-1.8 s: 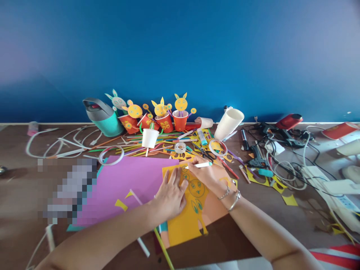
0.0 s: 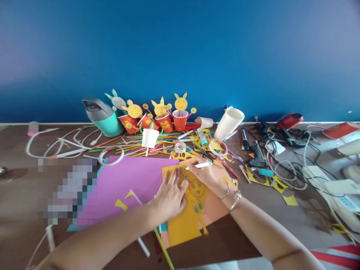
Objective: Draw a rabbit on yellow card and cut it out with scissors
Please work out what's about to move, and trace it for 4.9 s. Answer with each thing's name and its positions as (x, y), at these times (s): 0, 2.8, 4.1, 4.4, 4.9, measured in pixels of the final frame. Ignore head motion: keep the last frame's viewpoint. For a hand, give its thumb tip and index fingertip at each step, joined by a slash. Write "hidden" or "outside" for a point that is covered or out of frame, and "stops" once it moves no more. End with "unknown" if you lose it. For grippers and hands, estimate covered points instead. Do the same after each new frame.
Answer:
white marker with teal end: hidden (200, 165) (216, 161) (216, 162) (208, 167)
left hand: (184, 195)/(186, 180) (184, 195)/(185, 180) (190, 149)/(191, 151) (191, 147)/(192, 147) (178, 147)/(178, 143)

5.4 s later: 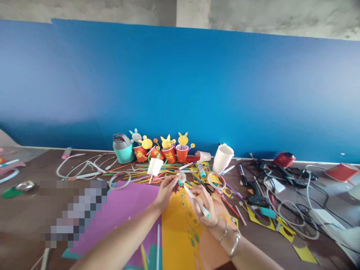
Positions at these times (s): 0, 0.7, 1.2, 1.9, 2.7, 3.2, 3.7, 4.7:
yellow card with rabbit drawing: (179, 229) (179, 229) (179, 229) (179, 229) (179, 229) (179, 229) (179, 229) (185, 185)
white marker with teal end: (196, 201) (195, 197) (196, 197) (197, 196) (195, 180) (194, 181) hidden hidden
small teal marker cap: (180, 182) (181, 181) (181, 181) (183, 184) (187, 176) (186, 176) hidden hidden
left hand: (179, 178)/(180, 179) (179, 177)/(179, 179) (179, 177)/(179, 179) (181, 179)/(181, 182) (178, 190)/(182, 186) (177, 190)/(184, 181) (173, 179)/(178, 175) (179, 181)/(179, 179)
right hand: (194, 197)/(192, 196) (194, 195)/(190, 192) (194, 193)/(192, 193) (194, 193)/(191, 192) (202, 185)/(194, 180) (198, 186)/(193, 185) (189, 198)/(187, 199) unknown

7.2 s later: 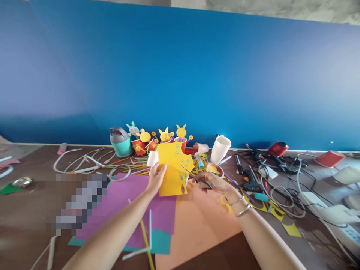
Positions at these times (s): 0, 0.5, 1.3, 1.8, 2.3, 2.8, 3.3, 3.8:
left hand: (168, 165)/(166, 167) (168, 164)/(168, 164) (169, 165)/(170, 164) (169, 165)/(170, 164) (170, 166)/(171, 164) (170, 165)/(170, 164) (172, 166)/(172, 165) (173, 167)/(174, 166)

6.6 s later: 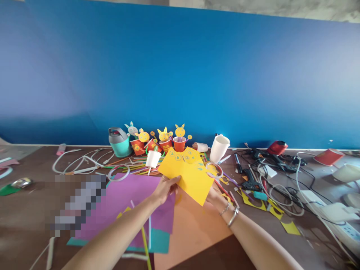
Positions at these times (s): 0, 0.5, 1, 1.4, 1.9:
yellow card with rabbit drawing: (188, 173) (189, 174) (179, 168) (173, 165) (160, 157)
black-handled scissors: hidden hidden (204, 175) (203, 172) (194, 176)
left hand: (181, 177)/(179, 179) (184, 180)/(180, 188) (178, 175)/(176, 178) (178, 174)/(176, 176) (167, 165)/(164, 164)

